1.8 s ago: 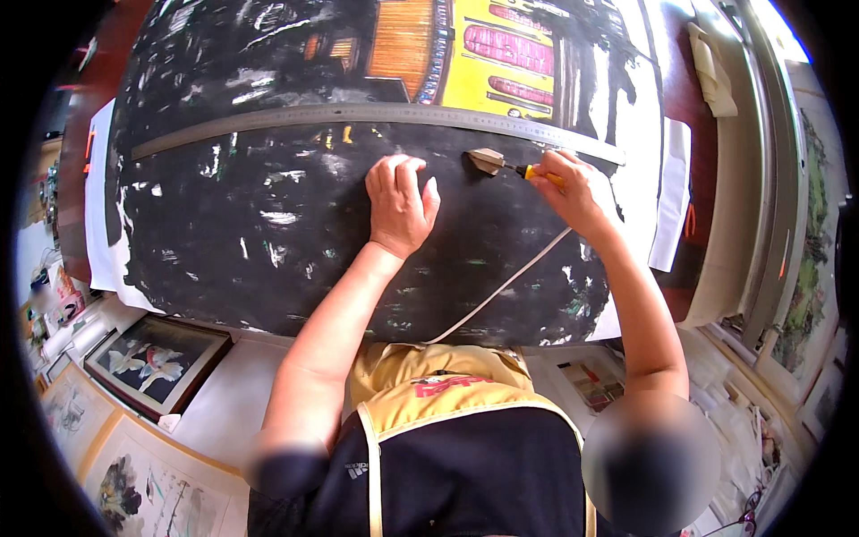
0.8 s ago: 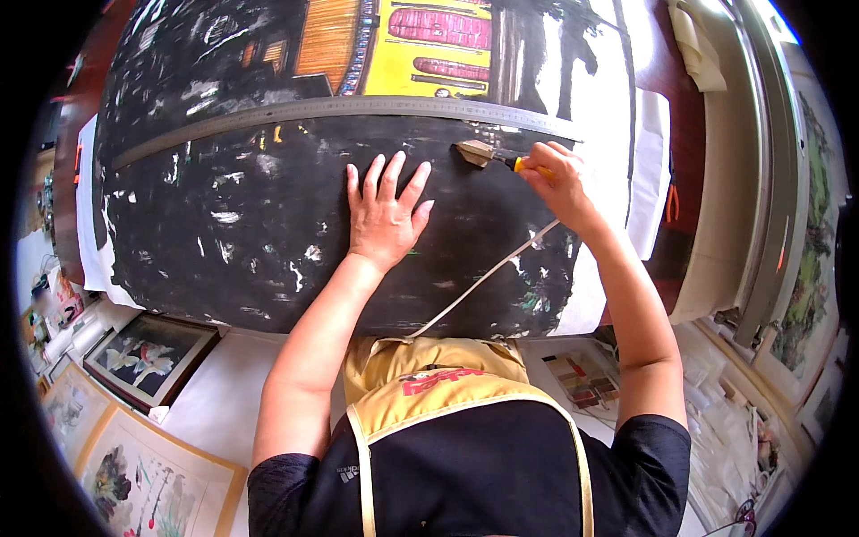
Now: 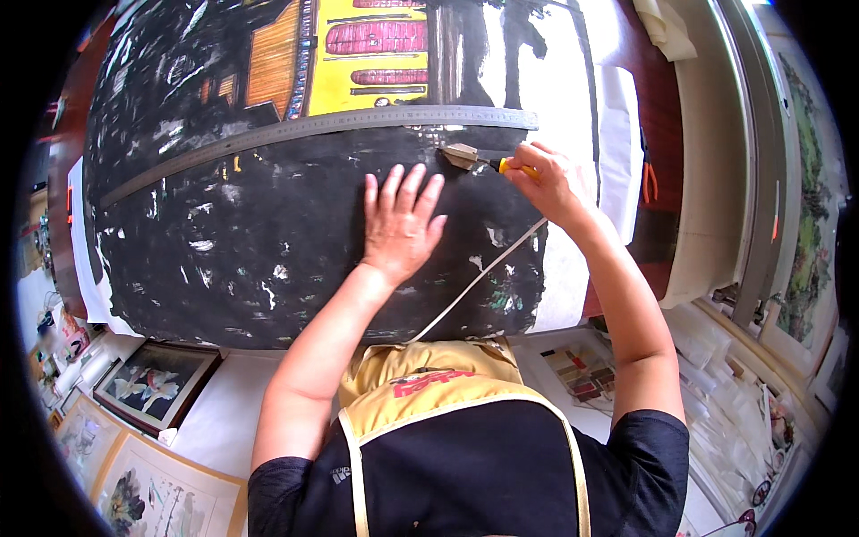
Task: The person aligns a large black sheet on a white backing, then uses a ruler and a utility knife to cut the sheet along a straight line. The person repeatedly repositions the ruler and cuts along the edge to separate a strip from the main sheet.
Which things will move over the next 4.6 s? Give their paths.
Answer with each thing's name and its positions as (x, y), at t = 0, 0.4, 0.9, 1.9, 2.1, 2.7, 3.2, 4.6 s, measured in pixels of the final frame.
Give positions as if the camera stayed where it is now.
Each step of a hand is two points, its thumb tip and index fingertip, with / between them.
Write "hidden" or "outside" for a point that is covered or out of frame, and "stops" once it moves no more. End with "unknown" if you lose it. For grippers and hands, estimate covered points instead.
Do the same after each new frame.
small tacking iron with yellow handle: (490, 162) (518, 165) (541, 159) (583, 174) (597, 175) (615, 171) (618, 173) (476, 141)
left hand: (435, 219)/(437, 178) (448, 221)/(456, 182) (473, 223)/(479, 183) (508, 228)/(523, 192) unknown
right hand: (516, 174)/(523, 167) (544, 175)/(552, 172) (565, 169)/(574, 168) (602, 184)/(608, 183) (612, 185)/(619, 185) (630, 183)/(639, 183) (633, 184)/(640, 184) (503, 149)/(510, 141)

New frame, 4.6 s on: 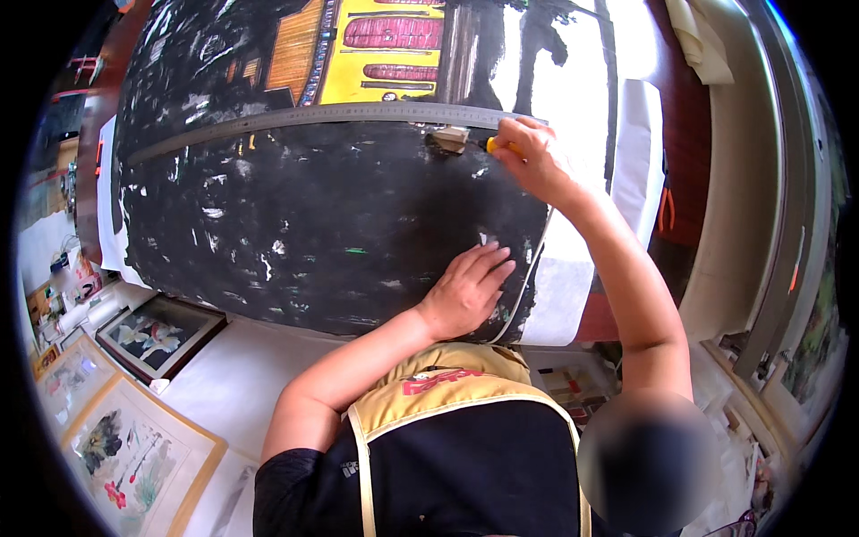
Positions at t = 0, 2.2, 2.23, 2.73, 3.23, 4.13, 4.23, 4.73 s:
small tacking iron with yellow handle: (478, 142) hidden hidden hidden hidden (643, 305) stops
long steel ruler: (330, 113) (330, 113) (330, 113) (330, 113) (270, 101) (456, 87) (635, 151) (656, 194)
large black painting with yellow building: (342, 137) (313, 106) (312, 105) (315, 102) (286, 105) (343, 89) stops
left hand: (493, 294)/(511, 265) (206, 311)/(211, 292) (214, 311)/(220, 294) (270, 295)/(286, 295) (271, 302)/(280, 304) (257, 296)/(267, 295) (257, 295)/(267, 294) (252, 302)/(262, 303)
right hand: (506, 153)/(513, 146) (652, 348)/(647, 310) (654, 342)/(648, 308) (492, 168)/(498, 139) (415, 101)/(426, 79) (549, 287)/(588, 271) (591, 295)/(624, 287) (607, 269)/(627, 265)

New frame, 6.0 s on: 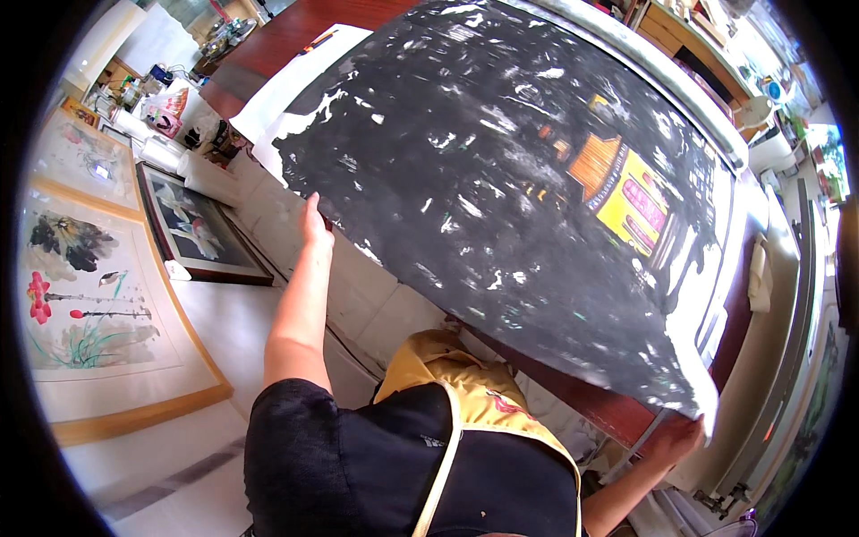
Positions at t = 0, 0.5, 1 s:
large black painting with yellow building: (517, 188) (551, 107) (613, 113)
left hand: (317, 191)/(322, 190) (319, 43)/(321, 45) outside
right hand: (702, 422)/(701, 403) (819, 321)/(818, 311) (838, 314)/(839, 308)

